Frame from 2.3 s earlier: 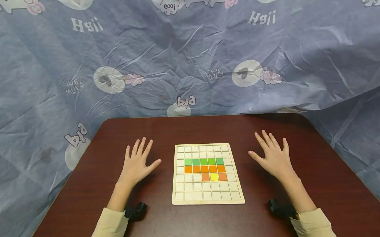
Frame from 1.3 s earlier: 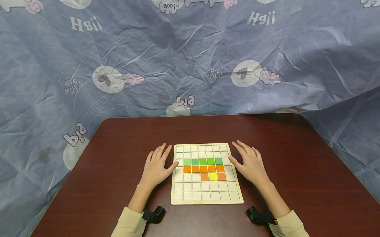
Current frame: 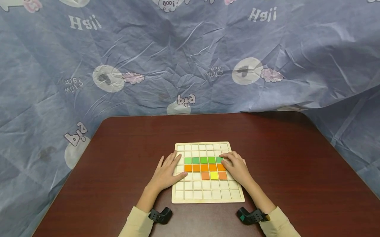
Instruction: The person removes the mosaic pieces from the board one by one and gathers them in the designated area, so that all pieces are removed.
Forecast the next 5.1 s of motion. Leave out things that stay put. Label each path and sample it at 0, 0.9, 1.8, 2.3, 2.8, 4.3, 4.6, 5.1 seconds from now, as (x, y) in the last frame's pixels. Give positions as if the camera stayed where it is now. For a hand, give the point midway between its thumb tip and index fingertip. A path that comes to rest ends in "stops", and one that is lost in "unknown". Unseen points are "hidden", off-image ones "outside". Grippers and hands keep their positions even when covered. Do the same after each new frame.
mint green square tile: (220, 160) (221, 160) (227, 156) (241, 156) stops
right hand: (224, 159) (225, 160) (231, 154) (243, 155) (244, 157) (244, 155) (235, 157) (218, 157)

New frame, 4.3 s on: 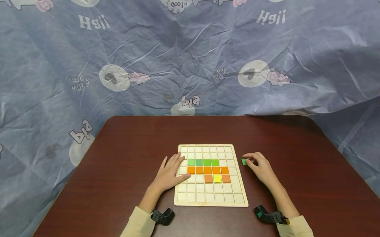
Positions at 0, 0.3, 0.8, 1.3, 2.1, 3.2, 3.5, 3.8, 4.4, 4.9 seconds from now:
lime green square tile: (215, 163) (215, 163) (215, 163) (215, 163) (215, 162) (216, 162) (216, 161) (218, 159) (235, 158) (253, 157)
right hand: (248, 158) (239, 160) (222, 159) (220, 161) (220, 162) (219, 162) (219, 160) (220, 158) (238, 157) (255, 157)

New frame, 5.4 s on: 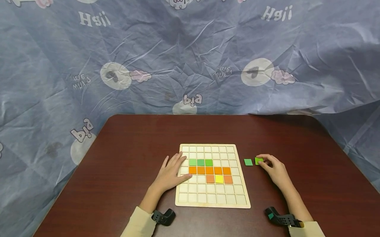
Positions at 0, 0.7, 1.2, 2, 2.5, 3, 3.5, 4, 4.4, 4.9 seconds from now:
right hand: (262, 160) (262, 159) (265, 156) (240, 154) (217, 158) (213, 160) stops

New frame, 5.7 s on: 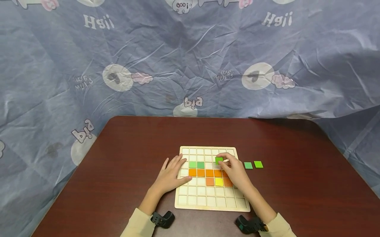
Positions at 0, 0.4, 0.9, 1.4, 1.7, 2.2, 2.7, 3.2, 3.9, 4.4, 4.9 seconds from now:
grass green square tile: (219, 160) (232, 159) (253, 158) (267, 160) (270, 162) stops
right hand: (221, 160) (235, 159) (256, 155) (270, 157) (272, 159) (272, 161) (272, 161) (272, 160) (272, 155) (247, 153) (214, 156)

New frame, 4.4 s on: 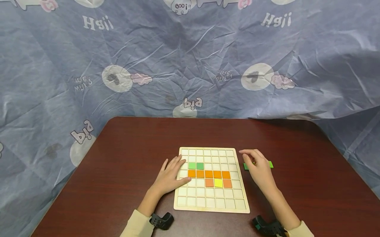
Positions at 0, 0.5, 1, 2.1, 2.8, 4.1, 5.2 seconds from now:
mint green square tile: (200, 166) (200, 166) (200, 166) (200, 165) (200, 166) (213, 163) (252, 160)
right hand: (246, 154) (213, 157) (204, 163) (203, 165) (203, 166) (216, 162) (257, 158)

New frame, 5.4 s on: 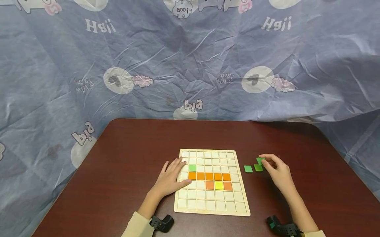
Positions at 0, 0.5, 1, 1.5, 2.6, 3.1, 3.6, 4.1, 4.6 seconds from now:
mint green square tile: (261, 161) (283, 162) (280, 165) stops
right hand: (265, 159) (287, 160) (284, 164) (284, 164) (286, 163) (281, 159) (254, 160) (222, 161) (200, 164)

